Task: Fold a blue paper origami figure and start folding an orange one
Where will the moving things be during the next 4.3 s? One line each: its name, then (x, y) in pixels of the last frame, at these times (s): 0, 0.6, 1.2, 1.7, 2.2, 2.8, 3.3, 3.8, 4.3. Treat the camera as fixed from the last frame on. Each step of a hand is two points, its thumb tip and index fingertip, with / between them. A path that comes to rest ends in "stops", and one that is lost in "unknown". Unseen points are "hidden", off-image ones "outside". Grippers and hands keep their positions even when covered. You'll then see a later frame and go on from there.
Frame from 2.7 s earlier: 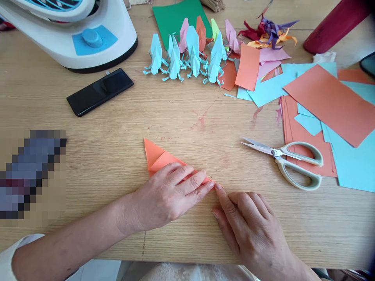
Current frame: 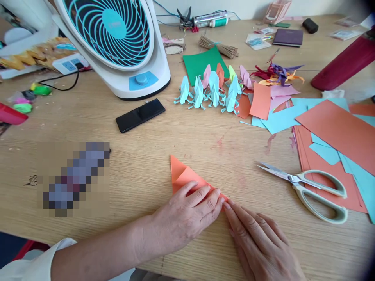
orange folded origami paper: (189, 178) (192, 179) (193, 180) (193, 181) (196, 196) (193, 200) stops
left hand: (206, 216)/(223, 201) (201, 217)/(219, 201) (197, 217)/(216, 199) (200, 236)/(215, 198) (183, 230)/(196, 192) (178, 240)/(189, 200) (183, 248)/(192, 204) (181, 245)/(192, 205) (180, 212)/(180, 208)
right hand: (244, 235)/(224, 211) (235, 229)/(224, 206) (233, 227)/(223, 206) (233, 228)/(224, 206) (234, 228)/(225, 205) (245, 227)/(236, 205) (217, 217)/(201, 202) (242, 205)/(228, 195) (227, 191)/(230, 186)

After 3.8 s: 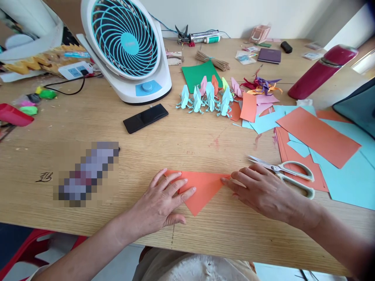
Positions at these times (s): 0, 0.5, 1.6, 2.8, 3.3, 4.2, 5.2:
orange folded origami paper: (198, 187) (198, 188) (214, 152) (214, 162) (213, 161) (211, 151) (203, 144)
left hand: (187, 224)/(196, 192) (186, 197)/(185, 195) (215, 155)/(216, 155) (199, 144)/(195, 149) (185, 133)/(184, 144) (207, 152)/(196, 159) (196, 143)/(188, 151)
right hand: (236, 189)/(224, 183) (224, 179)/(226, 175) (223, 166)/(211, 160) (222, 168)/(211, 169) (223, 167)/(219, 173) (222, 162)/(227, 175) unknown

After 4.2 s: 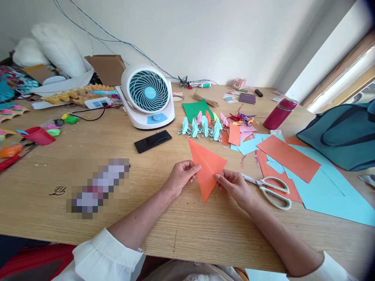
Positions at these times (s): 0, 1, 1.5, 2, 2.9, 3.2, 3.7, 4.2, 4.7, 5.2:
orange folded origami paper: (207, 166) (201, 161) (199, 161) (198, 161) (212, 179) (206, 172) (208, 174) (209, 176) (207, 178) (205, 182)
left hand: (204, 166)/(196, 173) (196, 160)/(189, 167) unknown

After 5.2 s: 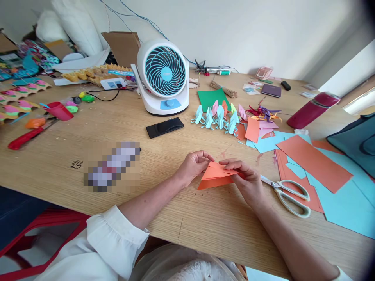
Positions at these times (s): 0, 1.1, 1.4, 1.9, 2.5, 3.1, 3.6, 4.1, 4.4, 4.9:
orange folded origami paper: (217, 175) (215, 164) (213, 156) (212, 158) (212, 158) (213, 157) (213, 156) (217, 154) (220, 151) (221, 151)
left hand: (216, 162)/(213, 161) (212, 155)/(208, 156) (206, 147)/(201, 151) (207, 148)/(202, 151) (207, 148)/(201, 151) (207, 148)/(201, 151) (207, 148)/(201, 150) (218, 158)/(212, 158) (222, 167)/(213, 172) (221, 165)/(214, 171)
right hand: (228, 171)/(226, 171) (230, 165)/(229, 155) (212, 173)/(207, 181) (209, 176)/(204, 184) (206, 176)/(203, 184) (209, 175)/(205, 182) (208, 175)/(204, 182) (211, 172)/(207, 181) (213, 171)/(211, 180) (213, 170)/(211, 180)

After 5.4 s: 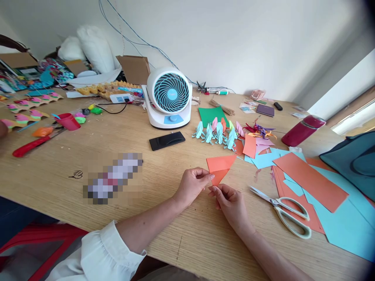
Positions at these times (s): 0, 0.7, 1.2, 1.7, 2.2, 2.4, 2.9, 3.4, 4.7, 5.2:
orange folded origami paper: (219, 166) (223, 176) (224, 179) (232, 185) (235, 188) (237, 189) (224, 176) (225, 166) (219, 173) (222, 175)
left hand: (217, 175)/(212, 180) (217, 176)/(212, 182) (213, 175)/(215, 179) (217, 181)/(221, 185) (221, 184)/(226, 187) (221, 185)/(226, 189) (214, 165)/(209, 172) (216, 167)/(208, 170) (225, 184)/(220, 181) (228, 185)/(224, 183)
right hand: (212, 187)/(211, 197) (214, 187)/(213, 195) (212, 188)/(213, 197) (217, 190)/(215, 193) (217, 193)/(216, 194) (217, 193)/(216, 194) (217, 190)/(213, 187) (225, 182)/(221, 190) (228, 189)/(234, 201) (229, 186)/(225, 189)

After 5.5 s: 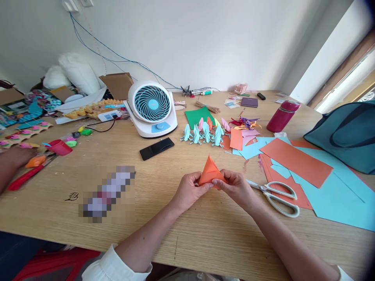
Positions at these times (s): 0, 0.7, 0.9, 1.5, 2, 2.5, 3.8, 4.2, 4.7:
orange folded origami paper: (210, 173) (214, 172) (213, 174) (212, 176) (211, 177) (210, 177) (210, 181) (210, 183) (209, 185)
left hand: (216, 184)/(213, 182) (213, 183)/(205, 189) (213, 184)/(204, 188) (212, 186)/(197, 188) (211, 185)/(197, 187) (210, 183)/(200, 185) (213, 183)/(202, 185) (213, 184)/(205, 185) (212, 183)/(206, 184)
right hand: (212, 180)/(217, 186) (216, 178)/(222, 185) (215, 180)/(222, 186) (215, 181)/(225, 188) (215, 182)/(225, 189) (213, 183)/(223, 190) (211, 183)/(219, 190) stops

